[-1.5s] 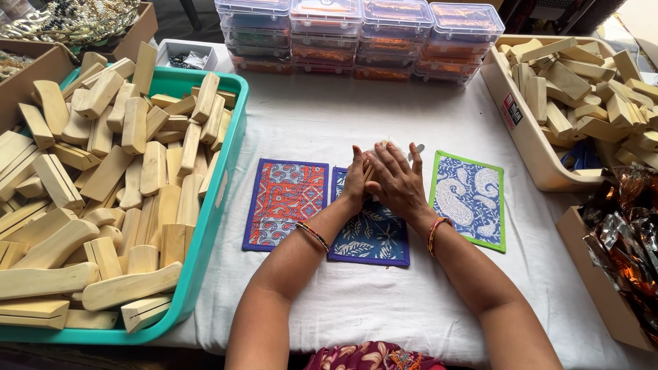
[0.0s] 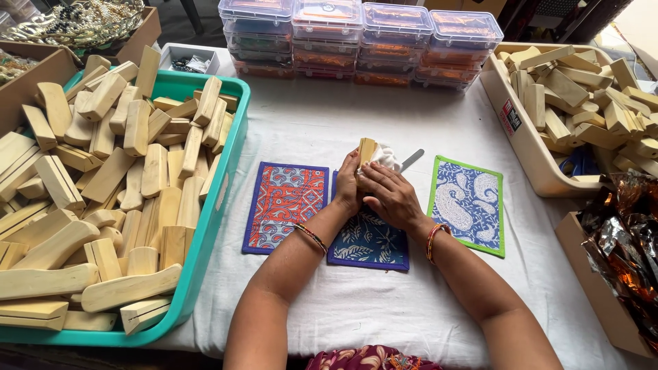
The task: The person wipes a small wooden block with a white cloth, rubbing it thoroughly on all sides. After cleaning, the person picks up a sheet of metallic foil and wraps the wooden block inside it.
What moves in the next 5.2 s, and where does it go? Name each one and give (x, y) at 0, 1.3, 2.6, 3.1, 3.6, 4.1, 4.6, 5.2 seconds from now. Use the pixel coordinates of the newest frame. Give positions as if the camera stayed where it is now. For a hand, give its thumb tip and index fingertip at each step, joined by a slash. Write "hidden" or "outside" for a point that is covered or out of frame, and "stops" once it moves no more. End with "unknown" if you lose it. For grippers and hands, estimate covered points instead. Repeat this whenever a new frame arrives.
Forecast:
small wooden block: (366, 156) (368, 168) (366, 165) (372, 169) (367, 161) (367, 164) (366, 181) (372, 169)
white cloth: (386, 158) (388, 155) (381, 178) (380, 186) (391, 167) (392, 168) (396, 164) (379, 194)
left hand: (354, 154)/(366, 146) (362, 157)/(377, 151) (370, 157)/(362, 146) (368, 159)/(370, 144) (357, 151)/(371, 143) (340, 148)/(371, 145) (348, 149)/(378, 148) (374, 161)/(376, 139)
right hand: (365, 196)/(363, 171) (368, 184)/(368, 165) (380, 182)/(383, 176) (372, 186)/(369, 174) (356, 209)/(357, 195) (363, 199)/(363, 182) (363, 187)/(365, 165) (378, 176)/(380, 155)

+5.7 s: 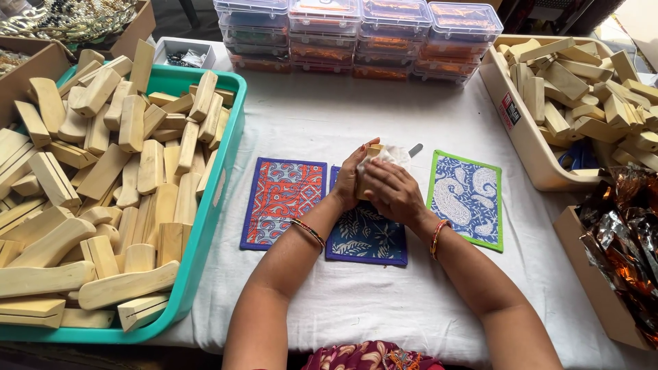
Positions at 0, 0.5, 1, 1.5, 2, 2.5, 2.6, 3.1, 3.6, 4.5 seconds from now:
small wooden block: (365, 173) (366, 160) (378, 176) (378, 188) (366, 171) (369, 162) (367, 172) (367, 171) (362, 164) (369, 182)
white cloth: (390, 159) (388, 158) (389, 190) (388, 195) (390, 159) (392, 164) (390, 162) (389, 164) (386, 168) (396, 162)
left hand: (361, 145)/(379, 139) (346, 143)/(376, 140) (388, 167)/(391, 149) (381, 159)/(392, 174) (354, 143)/(381, 153) (354, 144)/(380, 157) (354, 144)/(383, 156) (355, 145)/(383, 160) (342, 142)/(372, 148) (362, 151)/(386, 164)
right hand: (366, 187)/(367, 166) (358, 195)/(356, 174) (397, 176)/(385, 161) (391, 177)/(385, 157) (373, 177)/(374, 156) (363, 201)/(359, 185) (373, 181)/(370, 164) (370, 184)/(359, 176) (366, 197)/(356, 191) (370, 187)/(369, 179)

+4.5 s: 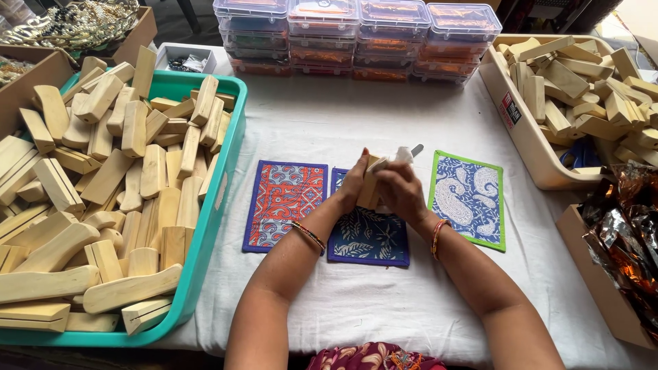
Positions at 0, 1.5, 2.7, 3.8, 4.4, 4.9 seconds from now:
small wooden block: (370, 183) (362, 170) (372, 186) (370, 177) (358, 168) (370, 167)
white cloth: (397, 162) (391, 174) (396, 166) (394, 167) (393, 176) (390, 184)
left hand: (363, 152)/(387, 165) (345, 146)/(373, 159) (367, 151)/(392, 166) (363, 150)/(387, 169) (334, 144)/(367, 150) (353, 147)/(371, 150)
right hand: (371, 187)/(370, 180) (367, 195)/(360, 186) (381, 177)/(382, 164) (366, 195)/(365, 190) (368, 185)/(373, 170) (367, 185)/(385, 167)

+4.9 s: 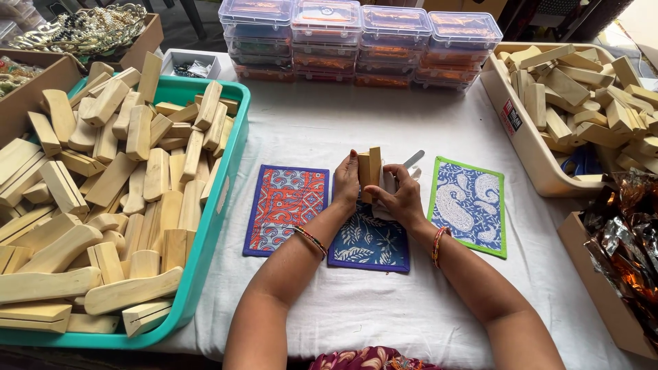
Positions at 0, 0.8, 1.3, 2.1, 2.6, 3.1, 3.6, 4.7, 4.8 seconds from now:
small wooden block: (369, 172) (365, 169) (361, 169) (371, 186) (380, 185) (374, 185) (374, 189) (406, 206) (406, 206)
white cloth: (389, 188) (389, 199) (395, 196) (442, 155) stops
left hand: (352, 152)/(369, 155) (354, 151)/(361, 148) (351, 151)/(344, 143) (370, 186)/(373, 173) (374, 199)/(370, 169) (367, 203)/(370, 159) (367, 201)/(372, 154) (477, 220)/(474, 208) (530, 230)/(529, 214)
right hand: (366, 190)/(383, 171) (386, 178)/(383, 171) (402, 205)/(403, 193) (378, 201)/(373, 185) (378, 198)/(377, 173) (379, 203)/(375, 172) (374, 199)/(376, 169) (652, 235)/outside outside

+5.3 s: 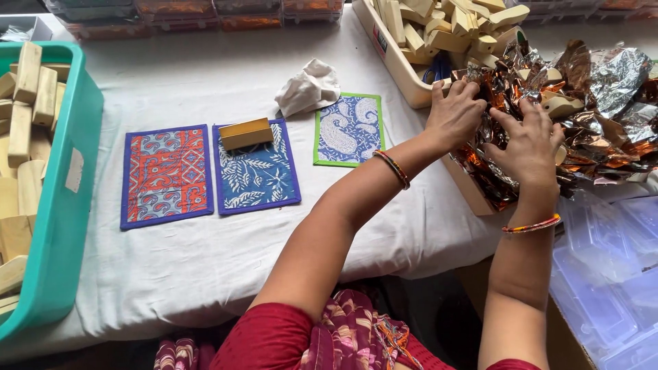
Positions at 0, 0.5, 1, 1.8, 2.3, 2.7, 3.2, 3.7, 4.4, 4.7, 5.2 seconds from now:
small wooden block: (246, 135) (246, 135) (246, 135) (246, 135) (246, 135) (246, 135) (246, 135) (245, 107) (145, 126) (201, 105) (169, 133)
copper and silver foil sheet: hidden hidden hidden (500, 136) (468, 138) (330, 116) (203, 99) (222, 126) (201, 143) (244, 160) (248, 136)
small foil scrap: hidden hidden (420, 87) (470, 227) (470, 227) (470, 227) hidden hidden hidden hidden hidden
left hand: (479, 117)/(478, 113) (476, 126)/(472, 126) (415, 94)/(407, 104) (487, 136)/(484, 133) (432, 129)/(427, 130) (269, 109)/(272, 113) (222, 126)/(222, 135) (258, 158)/(257, 163) (272, 163)/(269, 149) (285, 174)/(284, 163) (273, 178)/(259, 130)
right hand: (484, 148)/(496, 111) (479, 157)/(494, 117) (481, 157)/(497, 119) (486, 158)/(498, 123) (493, 159)/(494, 125) (465, 147)/(488, 101) (292, 164)/(275, 124) (279, 125)/(282, 104) (245, 161)/(238, 134) (256, 133)/(258, 115) (245, 169)/(239, 145)

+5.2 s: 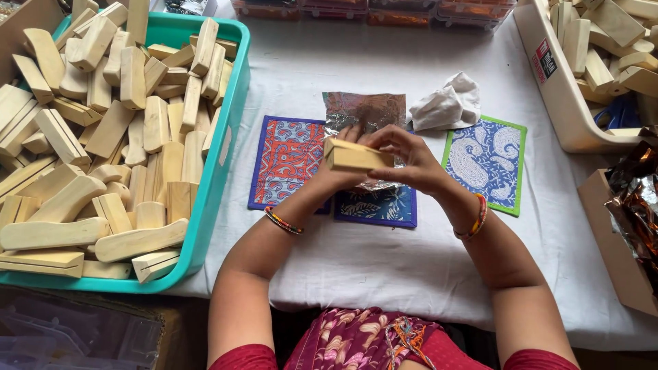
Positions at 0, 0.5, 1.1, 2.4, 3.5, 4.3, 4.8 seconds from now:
small wooden block: (359, 157) (361, 160) (352, 144) (349, 142) hidden hidden hidden
copper and silver foil sheet: (365, 134) (350, 140) (343, 137) (353, 131) (353, 137) stops
left hand: (379, 180)/(377, 129) (329, 183)/(343, 121) (351, 185)/(345, 111) (339, 151)/(346, 147) (328, 162)/(317, 157) (320, 171)/(321, 168) (345, 132)/(341, 126)
right hand: (370, 176)/(369, 150) (367, 174)/(369, 152) (365, 164)/(368, 141) (369, 190)/(371, 184) (372, 150)/(376, 149) stops

